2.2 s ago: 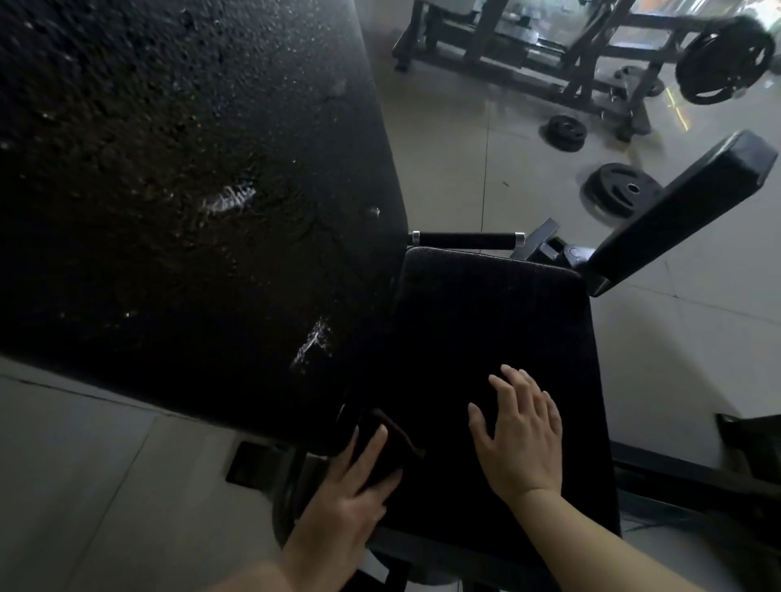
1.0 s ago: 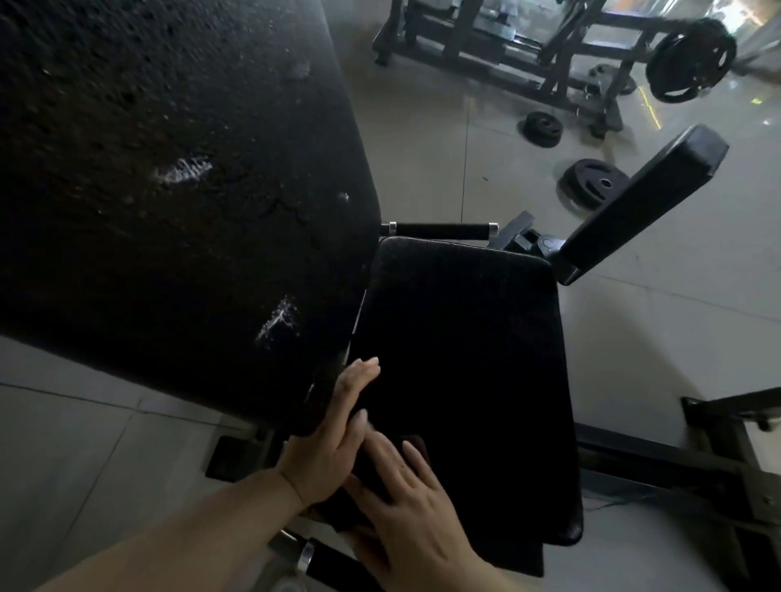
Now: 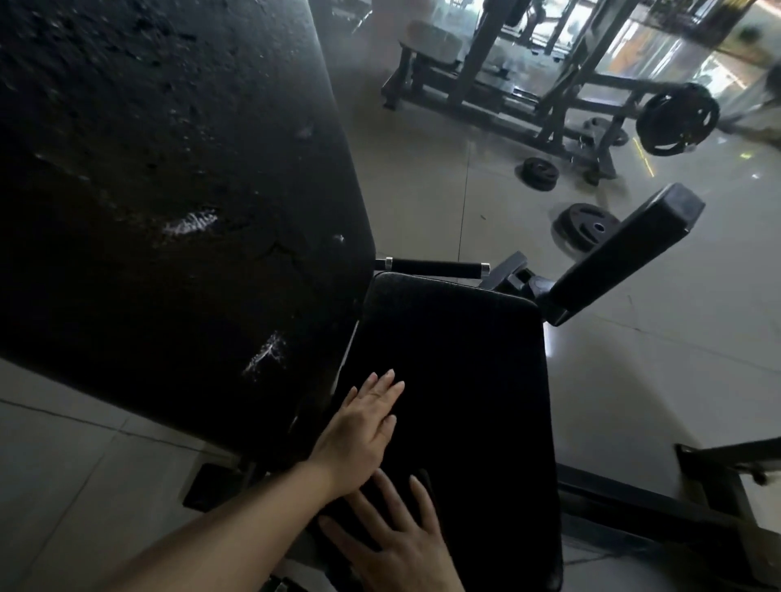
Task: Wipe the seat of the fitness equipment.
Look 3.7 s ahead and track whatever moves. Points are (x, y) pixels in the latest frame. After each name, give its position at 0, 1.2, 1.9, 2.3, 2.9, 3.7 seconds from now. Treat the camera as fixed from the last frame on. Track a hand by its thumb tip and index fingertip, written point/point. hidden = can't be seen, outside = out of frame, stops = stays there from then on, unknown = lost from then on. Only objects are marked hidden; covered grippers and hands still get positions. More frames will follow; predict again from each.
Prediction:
dark brown cloth: (378, 510) (495, 545) (510, 353) (515, 294) (408, 297) (382, 308)
left hand: (393, 409)/(404, 373) (403, 415)/(408, 375) (419, 391)/(397, 345) (423, 390)/(400, 342) (384, 373)/(382, 370) (409, 323)/(394, 293)
right hand: (348, 567)/(328, 523) outside/(434, 556) (510, 368)/(523, 336) (492, 297)/(501, 277) (373, 318)/(351, 292) (438, 349)/(438, 320)

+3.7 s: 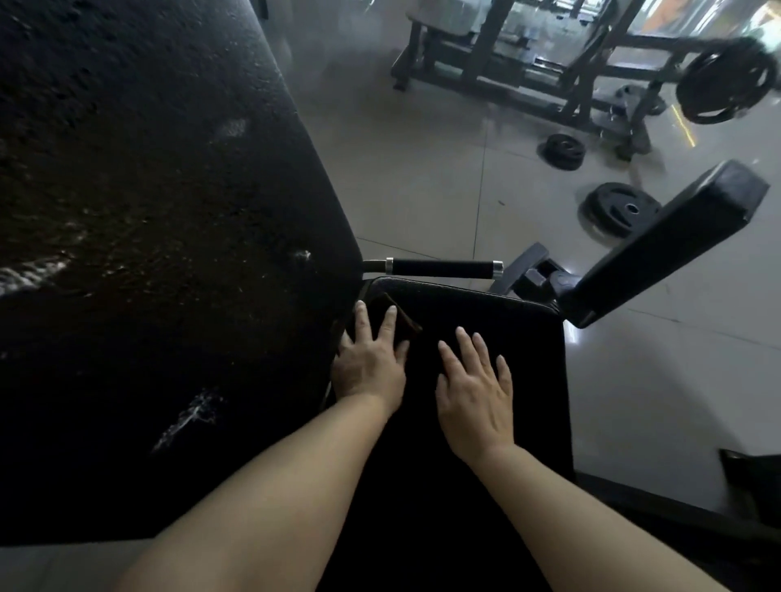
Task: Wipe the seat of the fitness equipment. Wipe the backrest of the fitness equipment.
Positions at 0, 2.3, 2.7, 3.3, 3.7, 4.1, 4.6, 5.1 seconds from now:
dark brown cloth: (376, 320) hidden hidden hidden hidden outside hidden outside

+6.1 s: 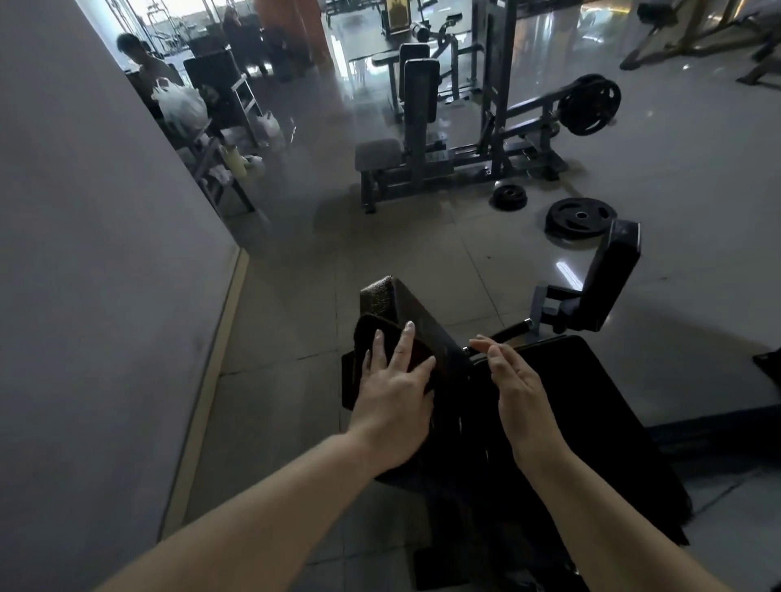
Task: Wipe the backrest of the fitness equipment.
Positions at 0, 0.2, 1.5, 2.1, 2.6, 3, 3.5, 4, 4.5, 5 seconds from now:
dark brown cloth: (388, 352) (385, 348) (401, 288) (420, 317) (443, 390) (410, 295) (442, 320) (452, 355) (442, 319) (470, 374)
left hand: (433, 378)/(435, 342) (440, 371)/(438, 332) (413, 324)/(390, 301) (395, 318)/(386, 303) (407, 329)/(386, 301) (400, 330)/(382, 299) (397, 332)/(382, 302) (406, 329)/(380, 297) (408, 332)/(382, 294) (416, 338)/(387, 290)
right hand: (488, 350)/(464, 340) (468, 340)/(446, 333) (405, 296)/(405, 285) (403, 324)/(414, 299) (426, 431)/(423, 379) (411, 289)/(409, 282) (426, 334)/(430, 311) (441, 382)/(443, 352) (435, 322)/(435, 313) (453, 388)/(456, 363)

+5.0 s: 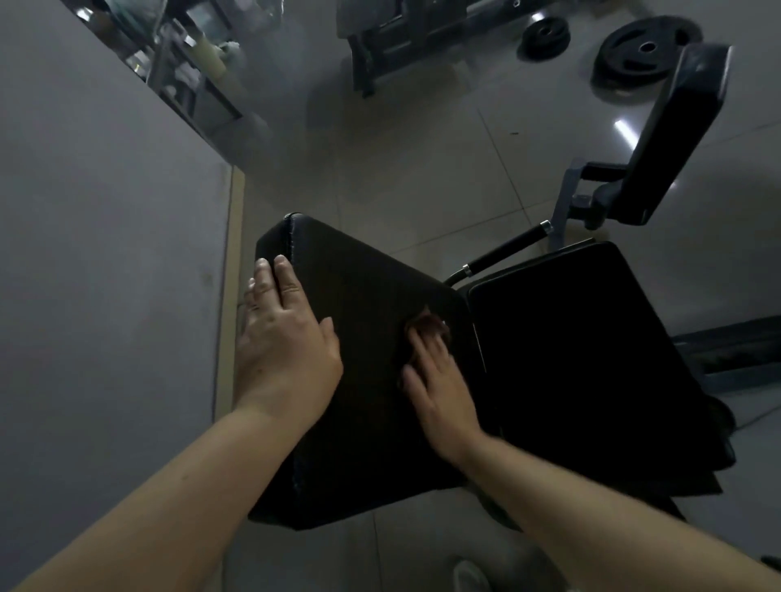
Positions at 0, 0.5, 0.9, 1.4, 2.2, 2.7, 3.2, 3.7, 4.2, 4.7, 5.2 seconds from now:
dark brown cloth: (426, 336) (419, 364) (376, 256) (363, 266) (306, 251) (322, 330) (364, 361) (376, 253) (391, 281) (439, 365) (426, 280)
left hand: (327, 309)/(270, 245) (336, 309)/(276, 240) (336, 306)/(273, 239) (329, 300)/(270, 239) (258, 273)/(242, 243) (284, 278)/(277, 245) (331, 367)/(291, 293) (325, 365)/(295, 295) (329, 365)/(298, 299) (337, 373)/(306, 300) (334, 374)/(306, 303)
right hand: (399, 361)/(410, 320) (401, 412)/(402, 364) (376, 261)/(383, 236) (350, 304)/(355, 258) (276, 247)/(274, 210) (291, 379)/(294, 314) (339, 435)/(340, 367) (372, 268)/(379, 241) (388, 314)/(385, 275) (430, 422)/(429, 375) (422, 292)/(431, 270)

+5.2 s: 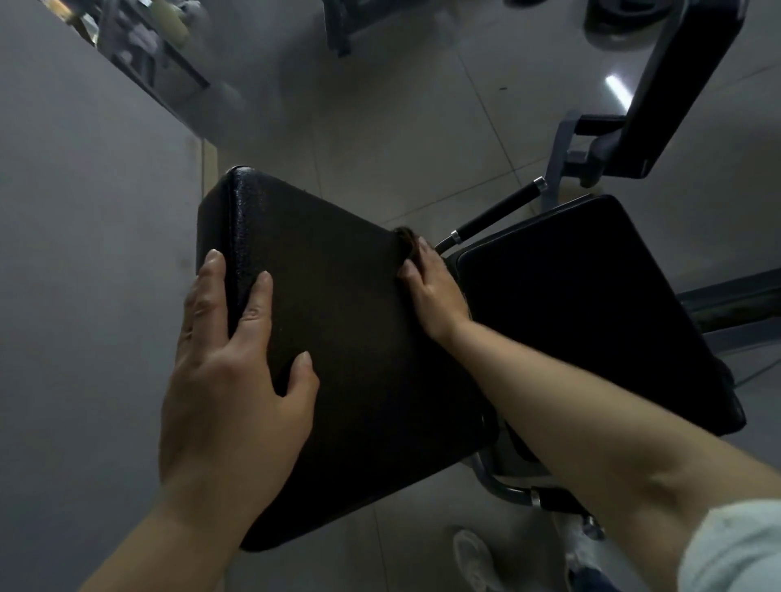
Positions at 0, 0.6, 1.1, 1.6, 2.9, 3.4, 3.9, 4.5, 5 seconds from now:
dark brown cloth: (408, 247) (425, 255) (460, 342) (426, 248) (489, 384) (473, 316) (479, 342) (401, 236) (293, 191)
left hand: (298, 359)/(257, 276) (296, 370)/(254, 281) (296, 371)/(256, 283) (307, 356)/(263, 275) (394, 361)/(366, 288) (400, 367)/(384, 296) (401, 364)/(378, 289) (346, 267)/(360, 257) (399, 147)/(374, 127)
right hand: (404, 260)/(413, 235) (414, 269)/(419, 243) (447, 392)/(454, 352) (423, 256)/(421, 242) (485, 407)/(491, 378) (466, 317)/(459, 312) (476, 358)/(479, 333) (366, 209)/(363, 205) (383, 149)/(339, 152)

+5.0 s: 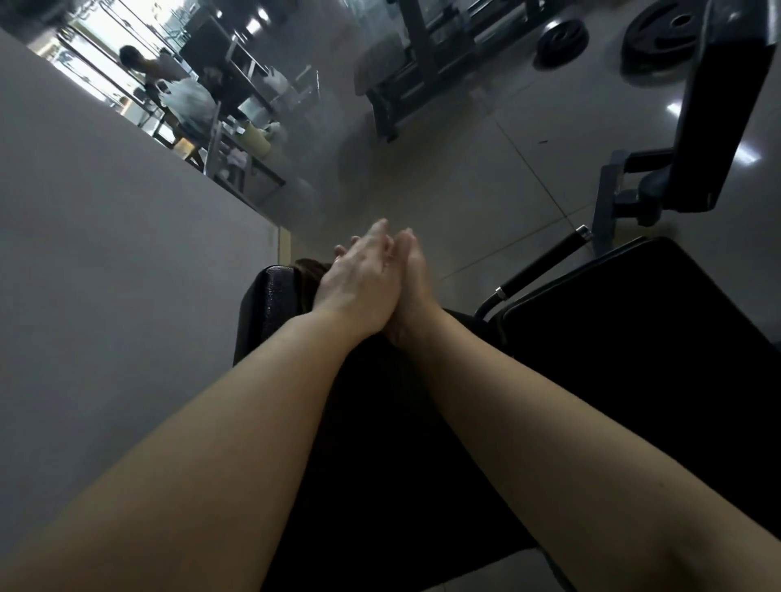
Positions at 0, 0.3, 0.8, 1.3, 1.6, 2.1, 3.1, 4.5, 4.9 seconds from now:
dark brown cloth: (317, 278) (345, 286) (267, 303) (260, 400) (261, 351) (264, 386) (288, 522) (523, 443) (526, 430)
left hand: (404, 230)/(386, 214) (411, 305)/(385, 275) (290, 328)/(271, 276) (319, 407)/(262, 336) (304, 369)/(276, 309) (317, 391)/(273, 322) outside/(361, 540) (411, 480)/(383, 423) (385, 493)/(361, 438)
right hand: (393, 232)/(358, 238) (472, 273)/(457, 270) (373, 361)/(389, 326) (409, 380)/(420, 357) (411, 398)/(422, 374) (415, 409)/(428, 381) (486, 385)/(481, 368) (513, 458)/(496, 422) (523, 422)/(531, 402)

